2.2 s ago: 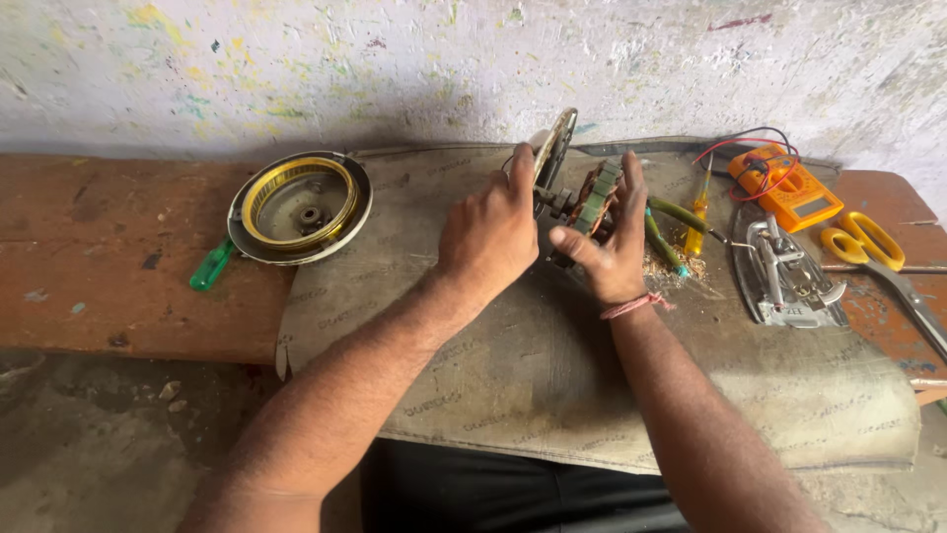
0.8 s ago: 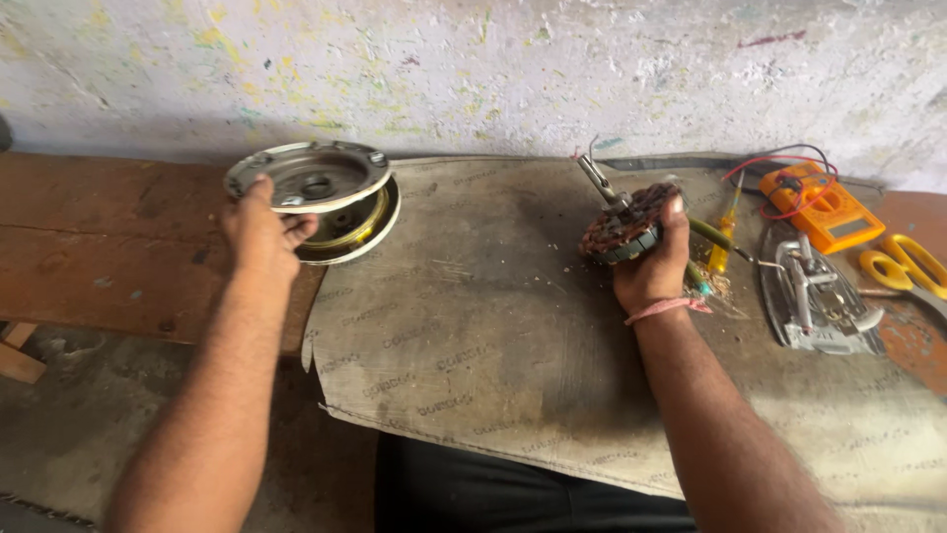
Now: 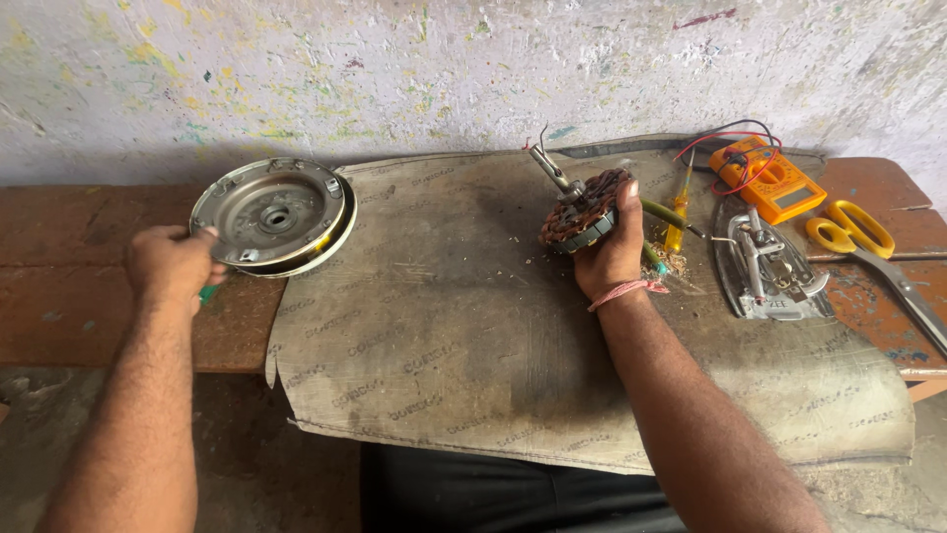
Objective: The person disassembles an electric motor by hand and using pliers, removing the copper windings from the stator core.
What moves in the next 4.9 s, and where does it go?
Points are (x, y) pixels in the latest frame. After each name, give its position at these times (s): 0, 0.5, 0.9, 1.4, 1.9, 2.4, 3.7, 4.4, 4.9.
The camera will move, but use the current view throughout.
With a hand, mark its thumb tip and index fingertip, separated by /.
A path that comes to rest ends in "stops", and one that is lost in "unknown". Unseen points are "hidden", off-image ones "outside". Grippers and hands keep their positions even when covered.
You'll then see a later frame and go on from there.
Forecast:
copper-wound stator with shaft: (587, 212) (576, 210) (568, 204) (506, 216) (501, 221) (504, 224) (512, 190) (512, 189) (510, 173)
left hand: (208, 232)/(194, 234) (449, 221)/(445, 203) (545, 177)/(536, 175) (514, 186)/(499, 187) (444, 156)/(465, 169) (481, 198)/(473, 204) (488, 203)/(482, 179) (465, 170)/(474, 188) (470, 188)/(484, 172)
right hand: (639, 185)/(586, 184) (656, 187)/(576, 169) (653, 178)/(571, 158) (584, 185)/(551, 197) (554, 216)/(553, 205) (537, 194)/(539, 194) (552, 206)/(555, 176) (555, 172)/(542, 196) (550, 192)/(563, 148)

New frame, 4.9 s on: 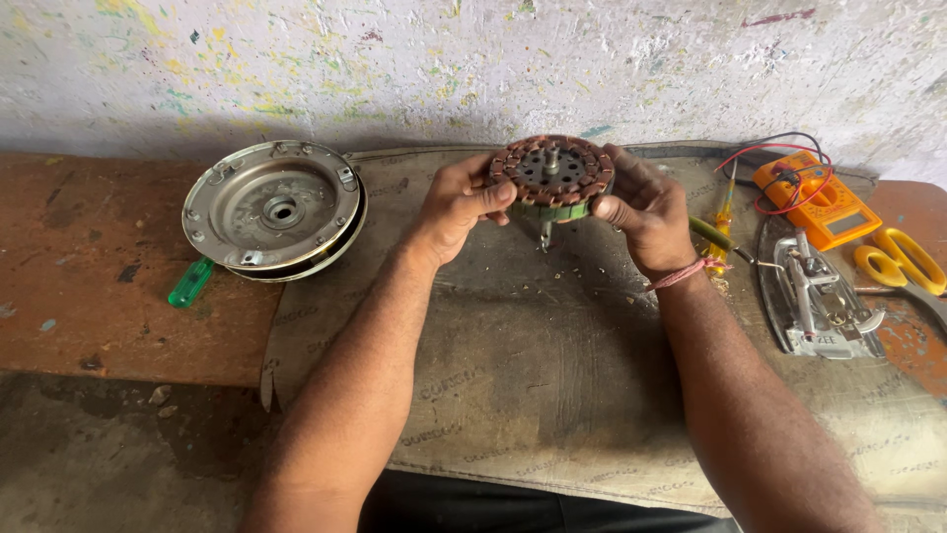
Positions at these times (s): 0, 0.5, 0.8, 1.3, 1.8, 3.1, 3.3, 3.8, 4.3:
copper-wound stator with shaft: (550, 175) (543, 177) (538, 176) (544, 190) (539, 208) (559, 214) (558, 219) (562, 201) (552, 206)
left hand: (506, 192)/(517, 169) (503, 168)/(511, 142) (503, 166)/(499, 132) (520, 179)/(513, 143) (541, 200)/(521, 193) (541, 239)/(553, 205) (556, 255)/(552, 208) (503, 168)/(501, 162) (521, 184)/(529, 195)
right hand: (598, 203)/(610, 148) (580, 222)/(600, 146) (577, 227)/(595, 148) (579, 205)/(578, 180) (575, 217)/(576, 179) (593, 176)/(568, 201) (587, 187)/(573, 190) (602, 185)/(589, 171) (598, 181)/(578, 171)

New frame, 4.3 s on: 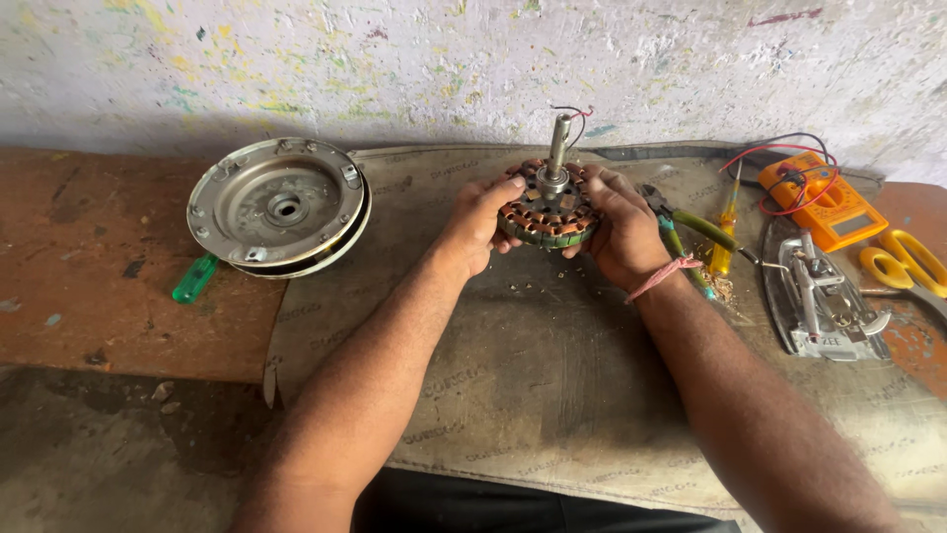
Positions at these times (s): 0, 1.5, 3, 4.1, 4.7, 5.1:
copper-wound stator with shaft: (550, 204) (532, 194) (538, 203) (540, 196) (542, 193) (532, 191)
left hand: (520, 182)/(528, 193) (489, 163)/(504, 150) (491, 169)/(509, 183) (494, 178)/(502, 170) (509, 203)/(508, 172) (498, 194)/(495, 173)
right hand: (596, 179)/(576, 169) (587, 188)/(576, 203) (584, 192)/(582, 192) (588, 198)/(583, 177) (575, 204)/(586, 178) (579, 215)/(575, 187)

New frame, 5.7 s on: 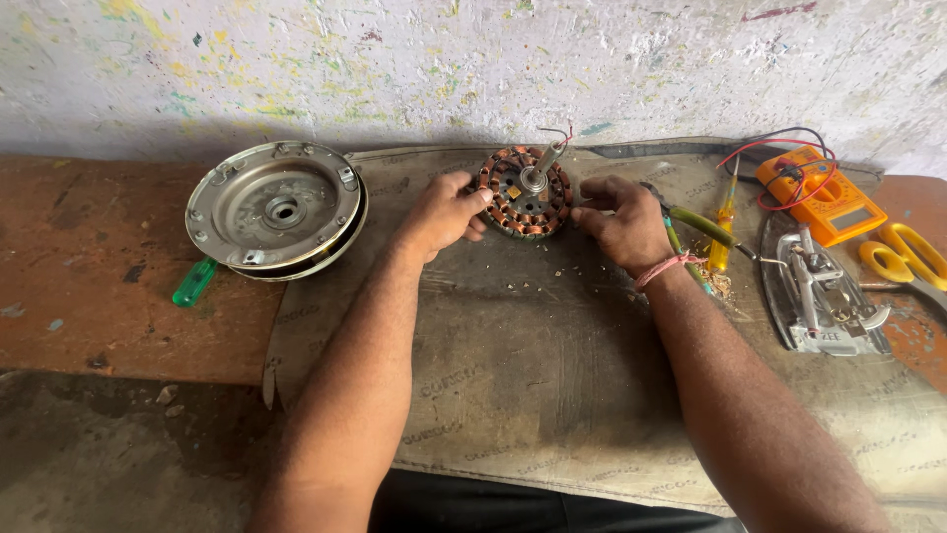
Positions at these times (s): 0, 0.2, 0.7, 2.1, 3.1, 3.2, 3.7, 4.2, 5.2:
left hand: (485, 197)/(469, 181) (512, 222)/(485, 147) (516, 256)/(460, 146) (495, 186)/(483, 168) (498, 192)/(495, 161) (495, 191)/(494, 160) (492, 195)/(497, 159) stops
right hand: (578, 215)/(586, 188) (578, 223)/(584, 189) (577, 236)/(581, 174) (582, 229)/(574, 188) (586, 217)/(584, 192) stops

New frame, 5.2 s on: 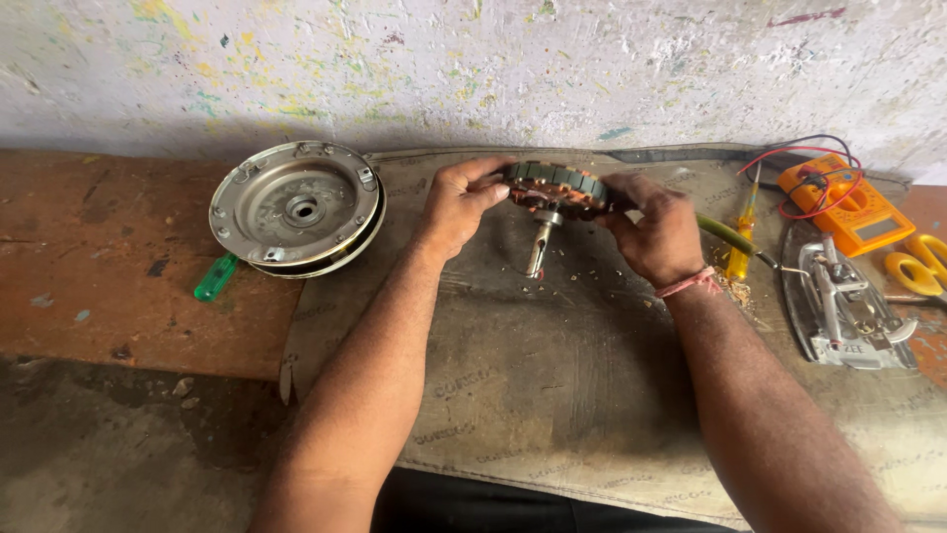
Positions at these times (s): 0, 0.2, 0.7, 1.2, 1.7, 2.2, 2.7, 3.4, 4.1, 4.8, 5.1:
copper-wound stator with shaft: (556, 190) (559, 199) (554, 198) (557, 198) (556, 187) (554, 190) (547, 194) (541, 192) (537, 194) (523, 197) (519, 195)
left hand: (505, 190)/(511, 161) (507, 201)/(516, 170) (516, 188)/(517, 187) (533, 198)/(536, 179) (524, 223)/(518, 151) (522, 232)/(519, 150) (503, 228)/(514, 146) (484, 210)/(500, 134) (470, 150)/(497, 126) (438, 143)/(454, 166) (428, 140)/(458, 166)
right hand: (603, 217)/(603, 180) (603, 231)/(607, 200) (617, 198)/(597, 203) (607, 206)/(609, 184) (606, 222)/(615, 168) (593, 232)/(599, 172) (596, 231)/(606, 184) (590, 229)/(608, 175) (571, 245)/(595, 160) (560, 246)/(581, 183) (556, 238)/(584, 195)

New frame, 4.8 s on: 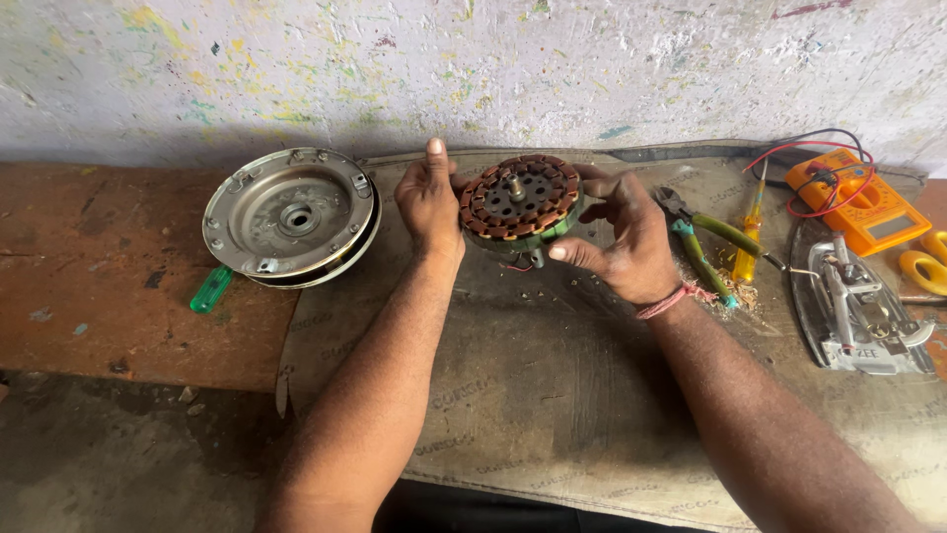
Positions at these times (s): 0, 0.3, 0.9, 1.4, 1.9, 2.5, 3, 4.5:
copper-wound stator with shaft: (519, 201) (516, 199) (529, 202) (544, 205) (551, 197) (553, 193) (544, 207) (548, 215)
left hand: (433, 147)/(450, 169) (421, 145)/(453, 170) (440, 148)/(474, 162) (457, 153)/(485, 159) (459, 150)/(493, 156) (506, 167)/(513, 159) (505, 184)/(524, 166) (510, 191)/(524, 176)
right hand: (557, 252)/(579, 186) (553, 244)/(582, 199) (579, 247)/(590, 181) (599, 242)/(588, 175) (608, 227)/(598, 172) (600, 229)/(594, 171) (585, 252)/(583, 174) (595, 260)/(590, 186)

